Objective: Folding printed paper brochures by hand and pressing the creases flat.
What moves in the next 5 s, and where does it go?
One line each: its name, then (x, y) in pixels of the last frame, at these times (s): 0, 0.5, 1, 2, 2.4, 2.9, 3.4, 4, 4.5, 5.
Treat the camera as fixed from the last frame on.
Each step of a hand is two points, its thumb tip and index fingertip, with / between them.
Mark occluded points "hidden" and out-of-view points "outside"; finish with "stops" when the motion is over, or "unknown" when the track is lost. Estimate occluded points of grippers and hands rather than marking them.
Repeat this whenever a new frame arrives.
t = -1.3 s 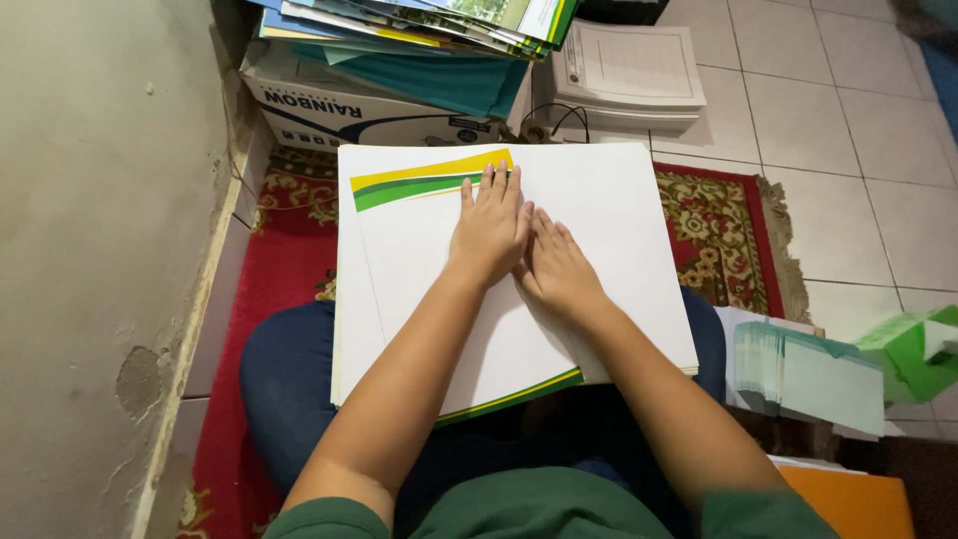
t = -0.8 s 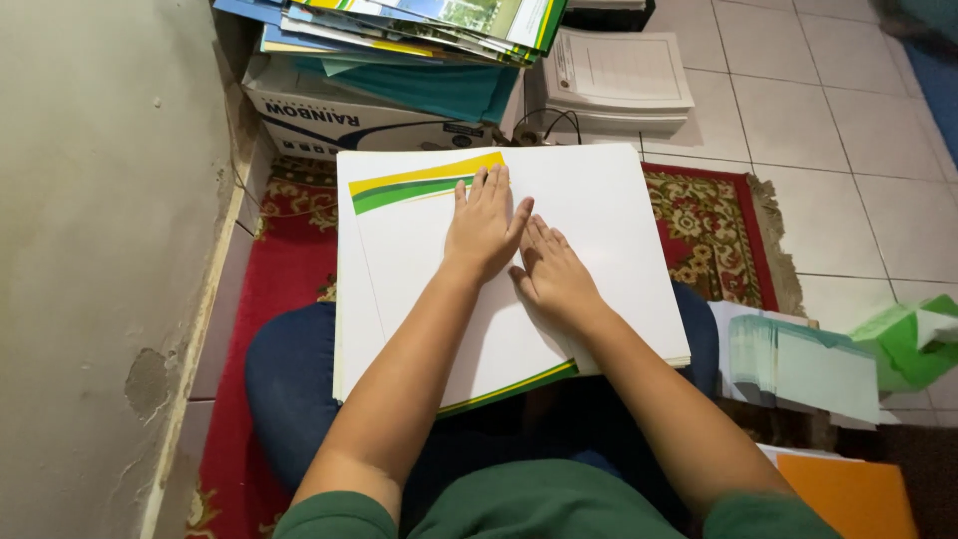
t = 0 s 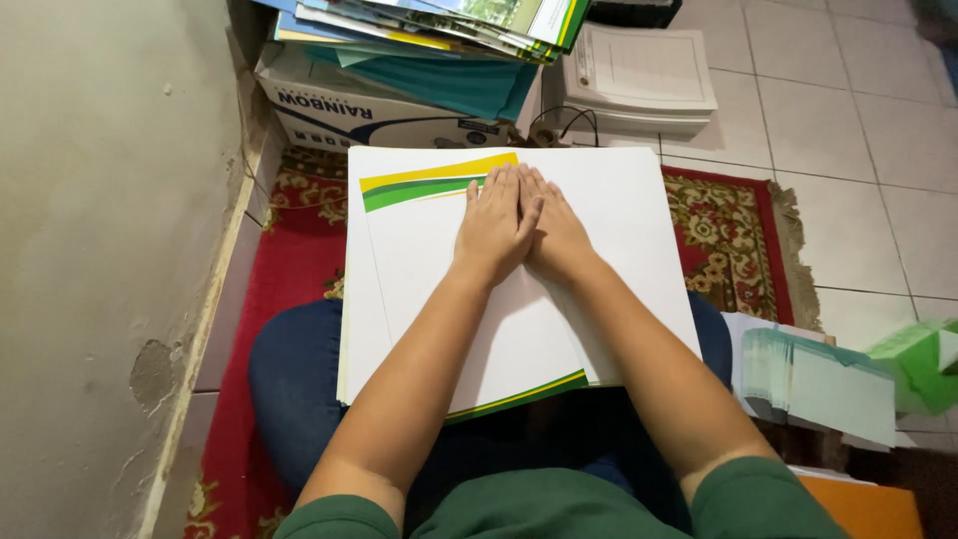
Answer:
left hand: (542, 201)/(518, 170) (540, 202)/(512, 169) (534, 195)/(508, 162) (535, 196)/(513, 168) (534, 195)/(513, 167) (536, 196)/(513, 167) (521, 203)/(514, 166) (555, 256)/(546, 217) (543, 167)/(511, 135) (533, 203)/(511, 166)
right hand: (510, 225)/(512, 174) (523, 265)/(526, 219) (501, 195)/(503, 150) (511, 203)/(513, 154) (519, 227)/(521, 177) (524, 266)/(535, 220) (518, 223)/(524, 173) (546, 322)/(564, 279) (550, 320)/(566, 277) (543, 316)/(558, 273)

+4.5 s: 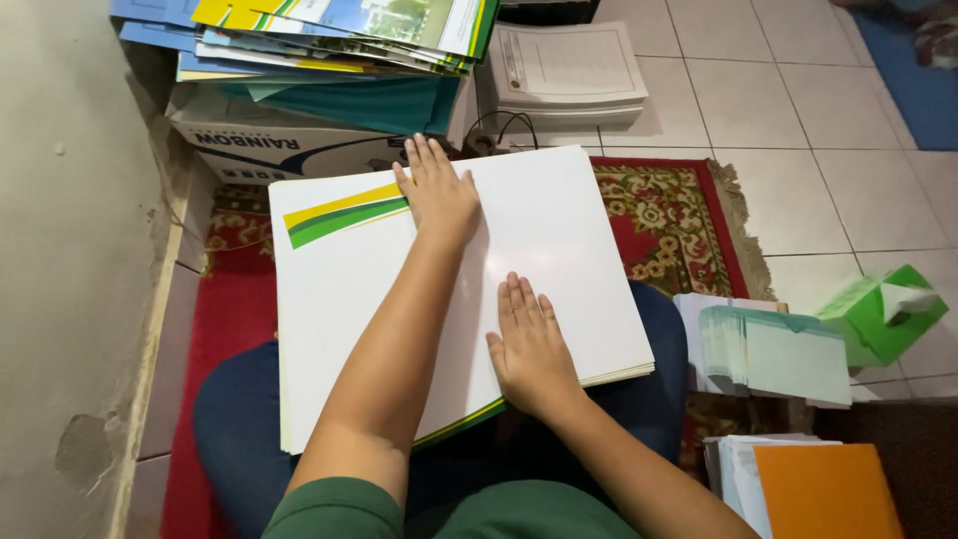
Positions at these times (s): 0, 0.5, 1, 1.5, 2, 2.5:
left hand: (469, 175)/(433, 146) (459, 215)/(432, 180) (441, 209)/(415, 180) (440, 211)/(420, 184) (475, 225)/(452, 187) (445, 177)/(421, 145)
right hand: (490, 335)/(502, 287) (483, 332)/(495, 284) (442, 228)/(436, 179) (451, 260)/(452, 210) (478, 352)/(484, 300) (490, 344)/(495, 290)

